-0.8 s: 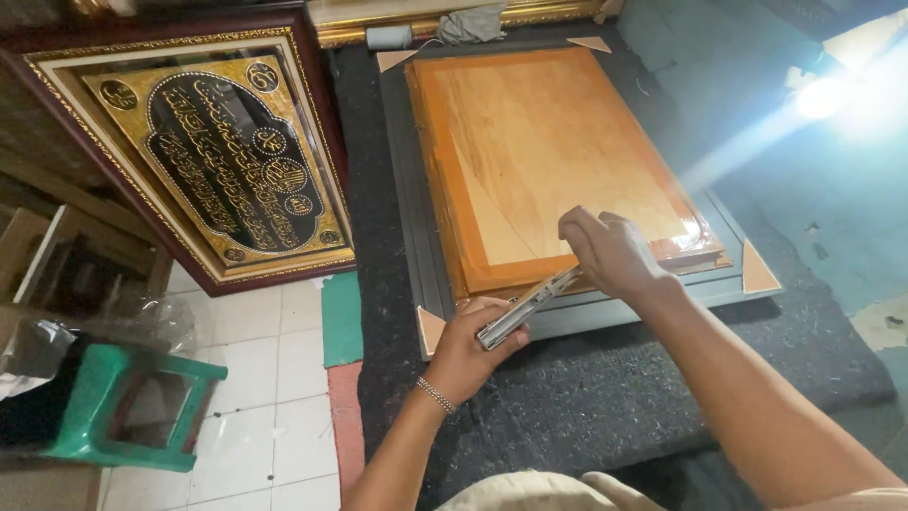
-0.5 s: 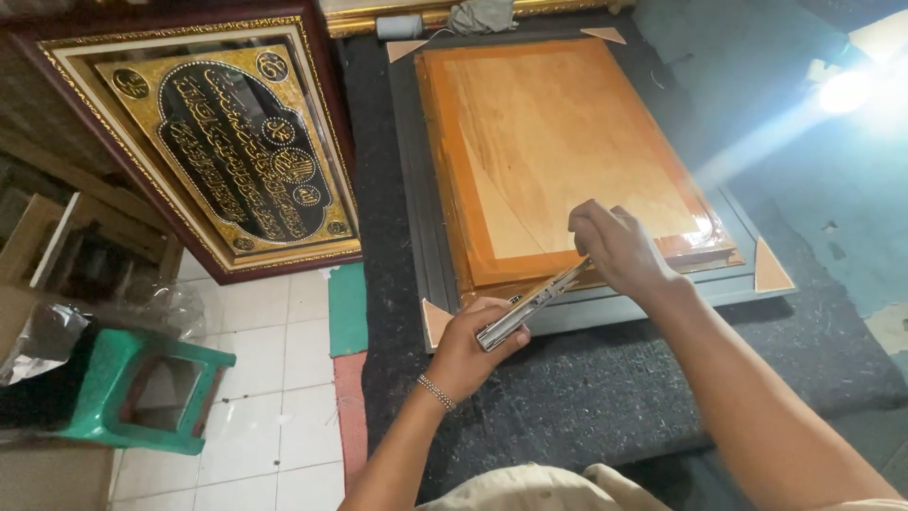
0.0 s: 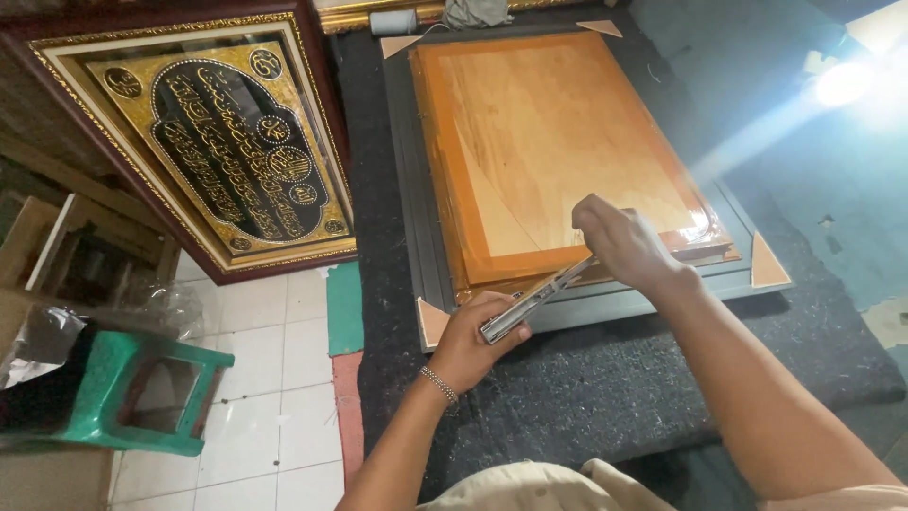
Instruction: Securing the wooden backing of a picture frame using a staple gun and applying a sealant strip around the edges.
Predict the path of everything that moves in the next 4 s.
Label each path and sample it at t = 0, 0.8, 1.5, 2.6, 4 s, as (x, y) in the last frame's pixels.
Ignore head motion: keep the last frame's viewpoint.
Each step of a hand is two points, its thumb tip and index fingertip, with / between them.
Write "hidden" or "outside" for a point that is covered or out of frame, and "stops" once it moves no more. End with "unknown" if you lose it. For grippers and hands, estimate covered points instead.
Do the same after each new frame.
silver staple gun: (528, 305) (530, 313) (587, 330) (708, 276) (687, 256)
left hand: (532, 333)/(528, 318) (531, 343)/(525, 333) (579, 350)/(572, 340) (643, 329)/(638, 276) (624, 319)/(633, 278)
right hand: (578, 215)/(572, 224) (566, 321)/(562, 316) (665, 291)/(595, 296) (714, 290)/(713, 282) (679, 269)/(693, 262)

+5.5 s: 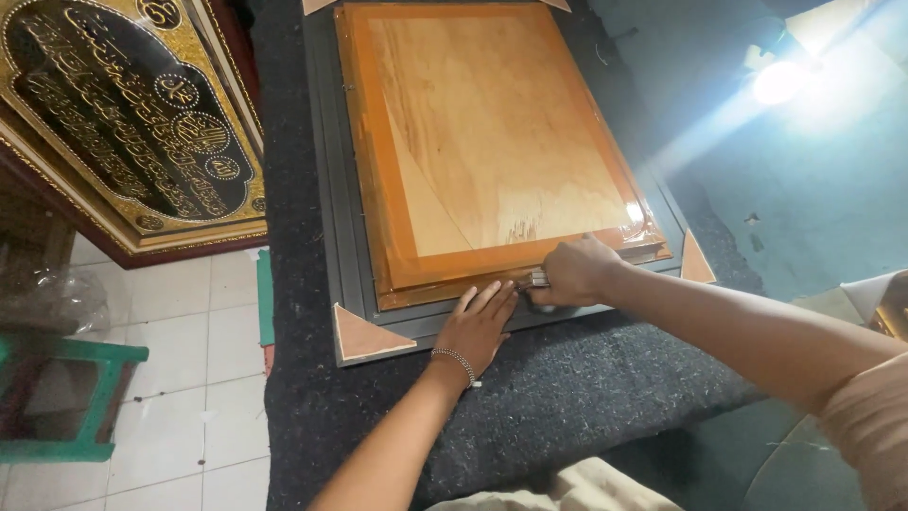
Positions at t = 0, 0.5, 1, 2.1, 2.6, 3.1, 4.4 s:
silver staple gun: (549, 280) (562, 295) (464, 303) (413, 304) (409, 314) (527, 387) (536, 404)
left hand: (507, 335)/(514, 298) (496, 341)/(511, 299) (407, 361)/(402, 309) (408, 357)/(394, 309) (407, 360)/(394, 310) (401, 361)/(398, 312) (395, 365)/(381, 314)
right hand: (531, 293)/(560, 285) (550, 316)/(586, 310) (439, 318)/(472, 310) (392, 323)/(435, 307) (380, 329)/(434, 322) (504, 405)/(541, 385) (399, 303)/(408, 304)

